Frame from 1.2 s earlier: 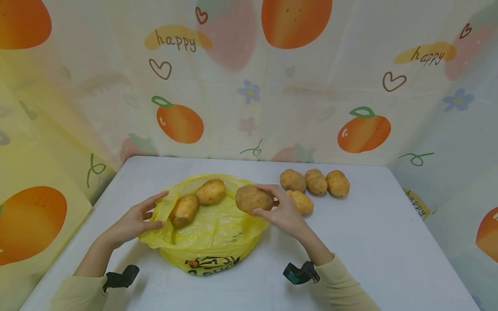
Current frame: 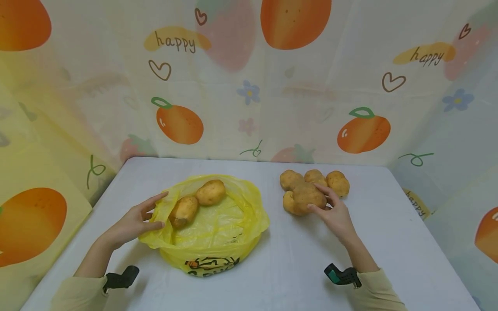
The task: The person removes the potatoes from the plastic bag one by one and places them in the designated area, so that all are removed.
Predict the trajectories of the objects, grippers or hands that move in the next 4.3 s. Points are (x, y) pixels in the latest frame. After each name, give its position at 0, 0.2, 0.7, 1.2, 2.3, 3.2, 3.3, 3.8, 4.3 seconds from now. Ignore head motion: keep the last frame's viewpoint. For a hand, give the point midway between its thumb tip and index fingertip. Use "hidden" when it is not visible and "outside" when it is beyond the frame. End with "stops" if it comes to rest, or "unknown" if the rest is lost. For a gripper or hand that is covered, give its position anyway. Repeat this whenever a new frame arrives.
brownish potato: (309, 198) (318, 197) (328, 200) (328, 204) stops
right hand: (306, 194) (313, 194) (324, 194) (325, 199) (325, 200) (330, 199) (332, 198) (326, 192) (303, 185)

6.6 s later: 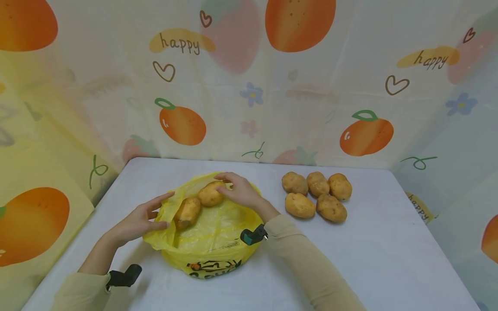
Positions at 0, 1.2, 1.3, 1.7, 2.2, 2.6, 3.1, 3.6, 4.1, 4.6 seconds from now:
smooth yellow potato: (212, 194) (212, 195) (213, 195) (213, 196) (213, 196) (213, 198) (218, 206) (219, 211) stops
right hand: (212, 183) (211, 190) (212, 191) (212, 193) (213, 193) (213, 194) (217, 202) (217, 206) (213, 206) (212, 206)

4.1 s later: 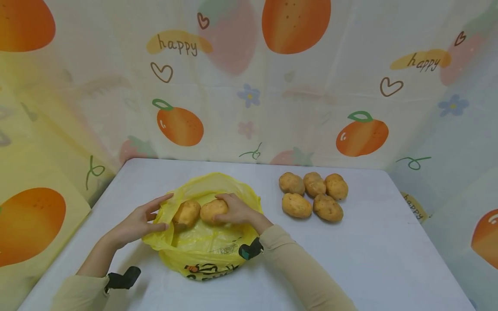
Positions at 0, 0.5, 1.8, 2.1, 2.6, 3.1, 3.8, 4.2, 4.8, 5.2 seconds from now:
smooth yellow potato: (215, 212) (214, 211) (223, 194) (231, 194) (252, 196) (272, 202) (293, 217) (299, 223) (303, 228) (303, 228)
right hand: (210, 206) (210, 206) (217, 190) (226, 190) (247, 192) (268, 198) (289, 214) (294, 221) (297, 225) (298, 225)

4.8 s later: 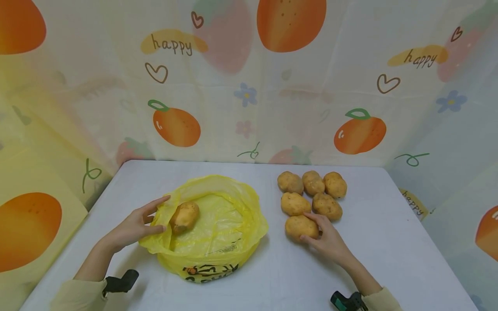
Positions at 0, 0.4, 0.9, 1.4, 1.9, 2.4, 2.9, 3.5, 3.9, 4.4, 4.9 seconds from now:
right hand: (296, 225) (297, 225) (297, 225) (298, 225) (302, 219) (296, 210) (279, 205) (256, 199) (240, 189) (219, 184) (202, 184)

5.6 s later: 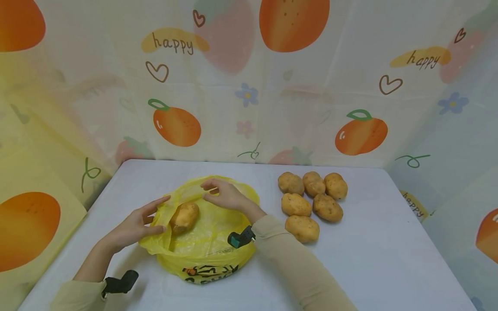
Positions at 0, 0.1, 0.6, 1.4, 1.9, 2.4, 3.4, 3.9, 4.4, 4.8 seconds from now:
yellow potato with dark spots: (184, 217) (184, 217) (184, 217) (186, 217) (186, 220) (186, 220) (193, 209) (197, 200) (205, 201) (221, 201)
right hand: (198, 191) (197, 194) (189, 200) (185, 209) (185, 214) (185, 214) (189, 207) (193, 198) (201, 198) (216, 198)

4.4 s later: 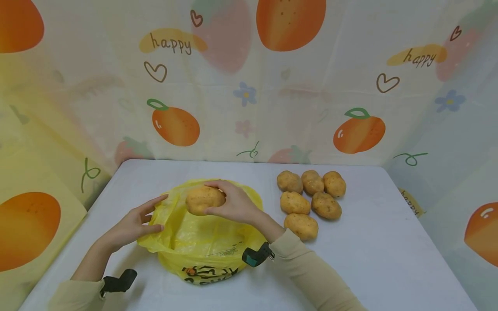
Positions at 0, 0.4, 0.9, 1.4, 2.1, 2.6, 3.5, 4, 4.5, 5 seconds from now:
yellow potato with dark spots: (205, 200) (220, 200) (240, 203) (262, 209) (310, 213) (335, 220) (340, 230) stops
right hand: (200, 197) (216, 197) (237, 200) (260, 207) (307, 211) (333, 219) (338, 226) (337, 225) stops

